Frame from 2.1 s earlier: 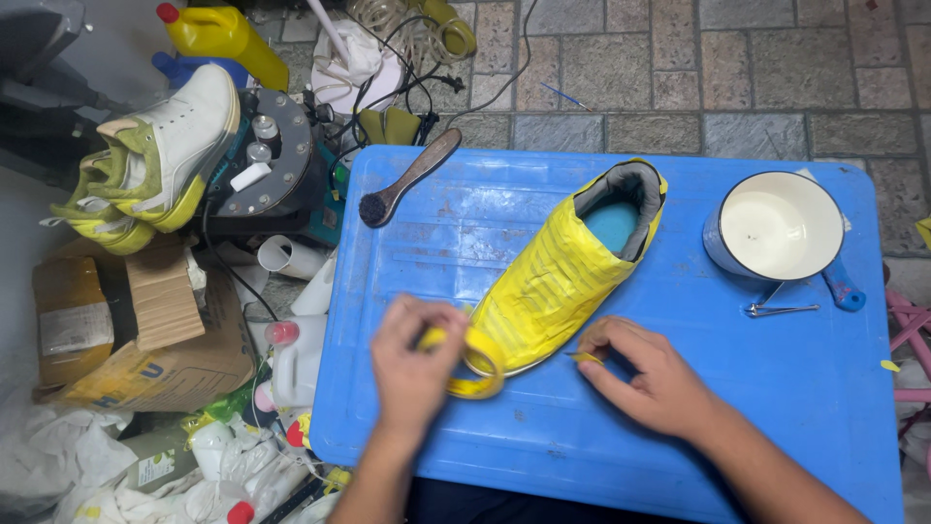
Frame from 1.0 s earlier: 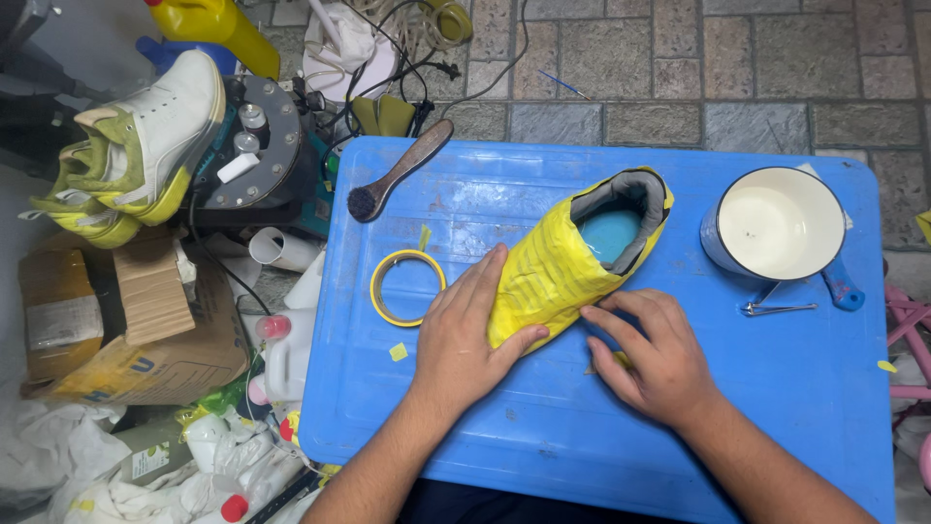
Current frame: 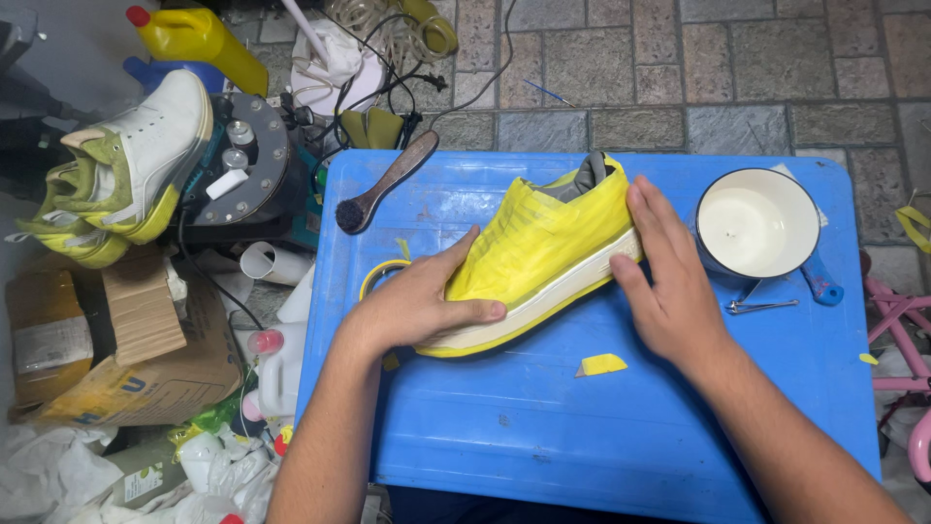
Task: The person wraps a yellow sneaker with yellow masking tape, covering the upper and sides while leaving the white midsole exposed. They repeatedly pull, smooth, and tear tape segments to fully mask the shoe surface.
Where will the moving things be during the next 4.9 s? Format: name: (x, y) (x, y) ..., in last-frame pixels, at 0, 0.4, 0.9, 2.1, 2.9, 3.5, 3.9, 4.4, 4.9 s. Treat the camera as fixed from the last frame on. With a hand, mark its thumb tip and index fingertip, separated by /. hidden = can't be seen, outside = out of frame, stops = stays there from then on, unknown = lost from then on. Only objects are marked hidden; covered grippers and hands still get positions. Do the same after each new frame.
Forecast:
sneaker covered in yellow tape: (535, 259) (537, 247) (527, 247) (522, 291) (525, 269) stops
roll of yellow masking tape: (386, 285) (386, 285) (386, 285) (336, 283) (638, 408) (703, 414) (733, 420) (814, 332) (768, 254)
left hand: (501, 315)/(473, 228) (519, 262)/(488, 188) (519, 246)/(481, 186) (328, 275)/(312, 236) (587, 393)/(597, 341) (629, 402)/(640, 366) (632, 408)/(629, 391) (625, 359)/(615, 353) (624, 321)/(619, 321)
right hand: (618, 259)/(635, 191) (613, 230)/(615, 179) (559, 287)/(554, 238) (602, 292)/(638, 209) (661, 416)/(632, 375) (704, 389)/(660, 371) (699, 422)/(689, 401) (710, 365)/(748, 350) (711, 205)/(764, 153)

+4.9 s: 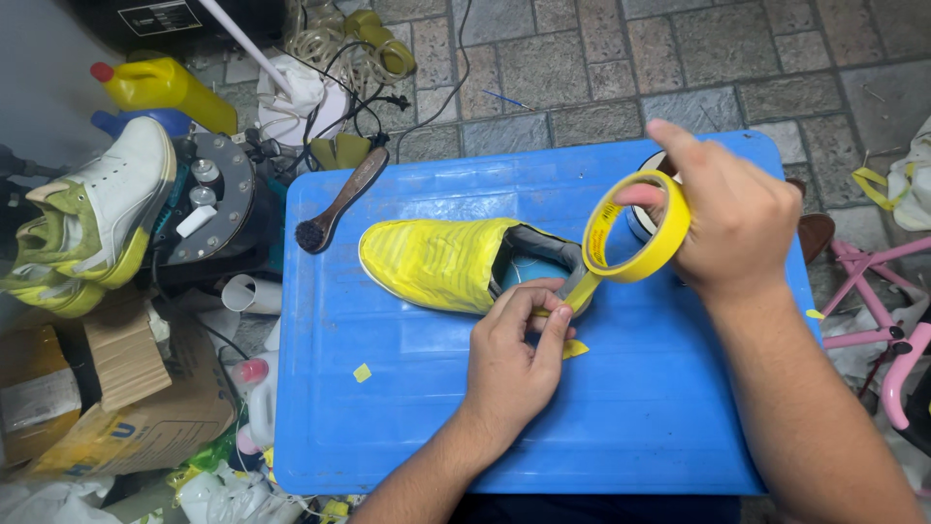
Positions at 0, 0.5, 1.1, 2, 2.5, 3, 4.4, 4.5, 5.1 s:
sneaker covered in yellow tape: (473, 266) (473, 267) (475, 266) (476, 253) (492, 252) (489, 256) (495, 261) stops
roll of yellow masking tape: (636, 226) (638, 223) (637, 229) (627, 303) (590, 338) (578, 369) (566, 383) (564, 388) (567, 371)
left hand: (563, 308)/(560, 308) (567, 309)/(559, 310) (565, 315)/(547, 298) (532, 349)/(536, 324) (527, 382)/(495, 358) (501, 380)/(504, 353) (514, 378)/(502, 353) (515, 385)/(503, 350) (528, 369)/(502, 354)
right hand: (623, 189)/(658, 136) (641, 180)/(649, 163) (637, 186)/(649, 175) (672, 279)/(645, 253) (608, 311)/(609, 298) (589, 354)/(605, 353) (596, 402)/(577, 388) (612, 414)/(586, 396) (571, 406)/(557, 377)

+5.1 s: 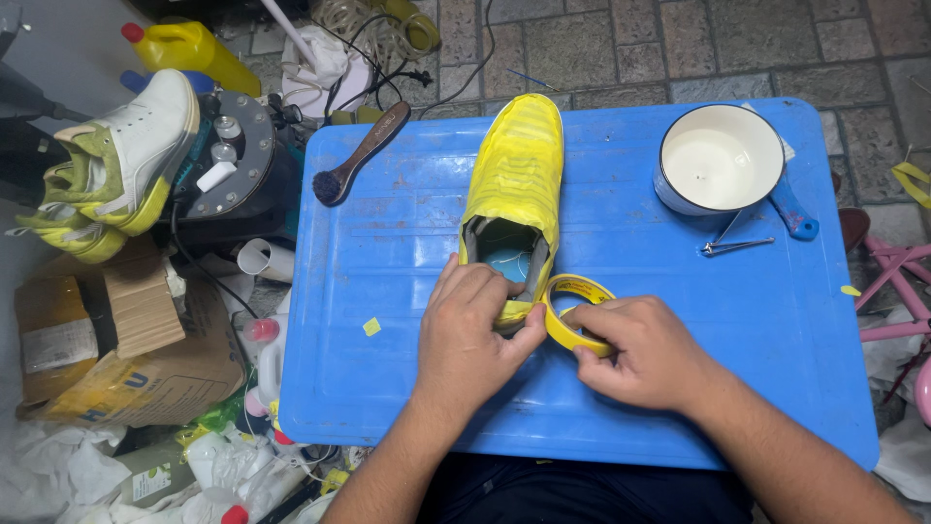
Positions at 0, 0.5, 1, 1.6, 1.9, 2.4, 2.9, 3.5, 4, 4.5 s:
sneaker covered in yellow tape: (514, 205) (507, 202) (508, 203) (503, 207) (502, 210) (498, 205) (489, 208) (511, 211) stops
roll of yellow masking tape: (580, 314) (564, 312) (576, 290) (570, 288) (587, 281) (592, 283) (636, 260) (612, 287) (627, 281) (597, 314)
left hand: (540, 310)/(515, 295) (538, 303)/(517, 299) (541, 309)/(517, 301) (538, 306)/(516, 297) (546, 307)/(517, 292) (525, 328)/(538, 303) (609, 326)/(591, 272) (574, 339)/(563, 320) (536, 316)/(526, 302) (521, 233)/(509, 226)
right hand: (583, 356)/(569, 327) (547, 335)/(562, 300) (546, 308)/(540, 305) (569, 322)/(567, 312) (587, 307)/(591, 298) (591, 307)/(595, 290) (636, 300)/(643, 281) (584, 333)/(598, 313) (632, 294)/(654, 297) (612, 347)/(617, 298)

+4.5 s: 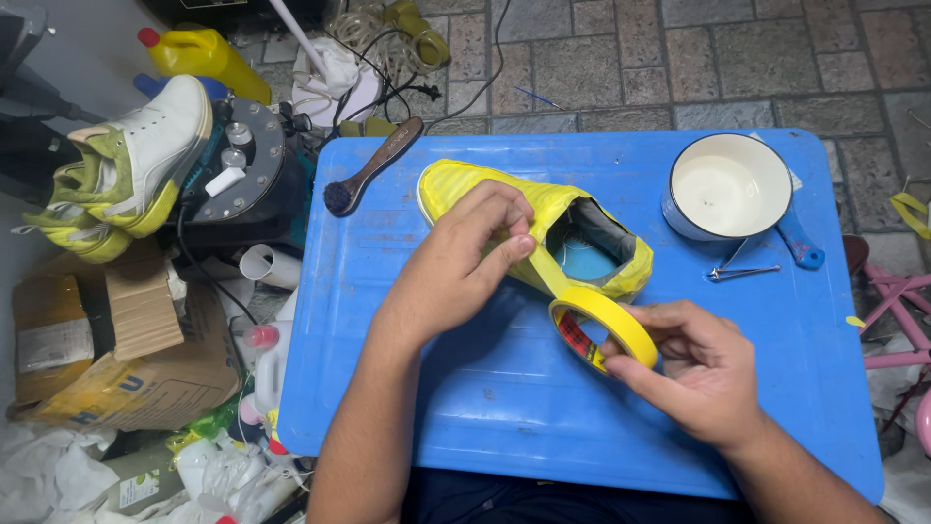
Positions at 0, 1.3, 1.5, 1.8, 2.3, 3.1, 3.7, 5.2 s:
roll of yellow masking tape: (602, 330) (582, 332) (581, 333) (582, 330) (581, 341) (665, 337) (668, 329) (663, 279)
left hand: (530, 248)/(518, 241) (539, 271)/(543, 252) (533, 274)/(546, 256) (530, 285)/(556, 263) (543, 290)/(554, 268) (547, 282)/(568, 256) (548, 276)/(553, 276) (580, 327)/(574, 276)
right hand: (616, 363)/(622, 315) (570, 353)/(593, 323) (565, 353)/(591, 321) (569, 352)/(594, 327) (580, 390)/(587, 337) (625, 359)/(645, 340) (614, 347)/(628, 331) (628, 331)/(641, 314)

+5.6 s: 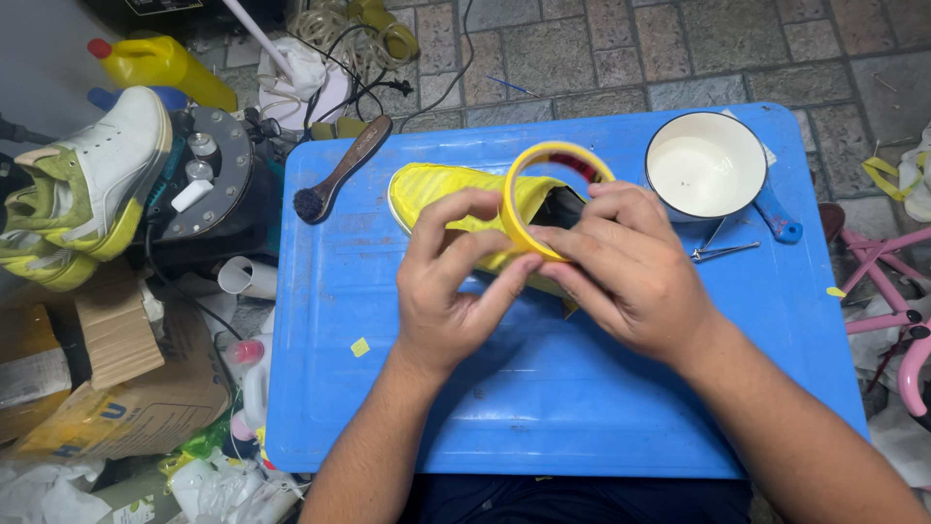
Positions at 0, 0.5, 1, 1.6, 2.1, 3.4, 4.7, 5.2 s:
roll of yellow masking tape: (559, 202) (542, 238) (651, 200) (648, 218) (623, 241) (647, 225) (490, 314) (583, 196)
crumpled strip of yellow tape: (498, 261) (444, 251) (475, 338) (441, 325) (428, 301) stops
left hand: (528, 258)/(511, 246) (474, 237)/(473, 248) (472, 335)/(461, 331) (450, 317)/(420, 314) (518, 332)/(521, 195) (605, 265)/(597, 240) (427, 354)/(405, 360) (521, 326)/(455, 243)
right hand: (546, 273)/(536, 228) (515, 301)/(509, 269) (640, 254)/(656, 219) (632, 263)/(647, 234) (627, 286)/(632, 253) (609, 285)/(628, 256) (512, 362)/(484, 339) (595, 274)/(562, 242)

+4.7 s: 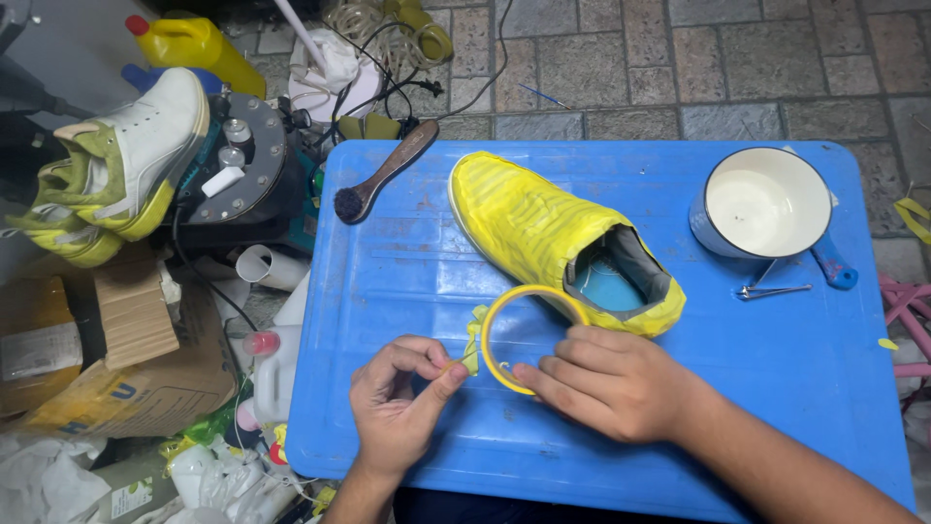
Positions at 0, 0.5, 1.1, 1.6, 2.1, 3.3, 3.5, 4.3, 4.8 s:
roll of yellow masking tape: (535, 339) (650, 228) (646, 237) (580, 325) (581, 237) (642, 280) stops
left hand: (459, 370)/(437, 375) (571, 357)/(510, 265) (554, 285)/(558, 267) (483, 351)/(485, 339) (480, 343)/(477, 333) (549, 337)/(530, 331) (546, 343)/(530, 337) (579, 345)/(554, 299) (579, 328)/(567, 310)
right hand: (551, 390)/(527, 365) (654, 310)/(628, 276) (639, 299)/(662, 276) (579, 361)/(578, 351) (590, 296)/(563, 269) (604, 348)/(613, 327) (598, 351)/(596, 329) (604, 340)/(607, 323) (604, 350)/(610, 332)

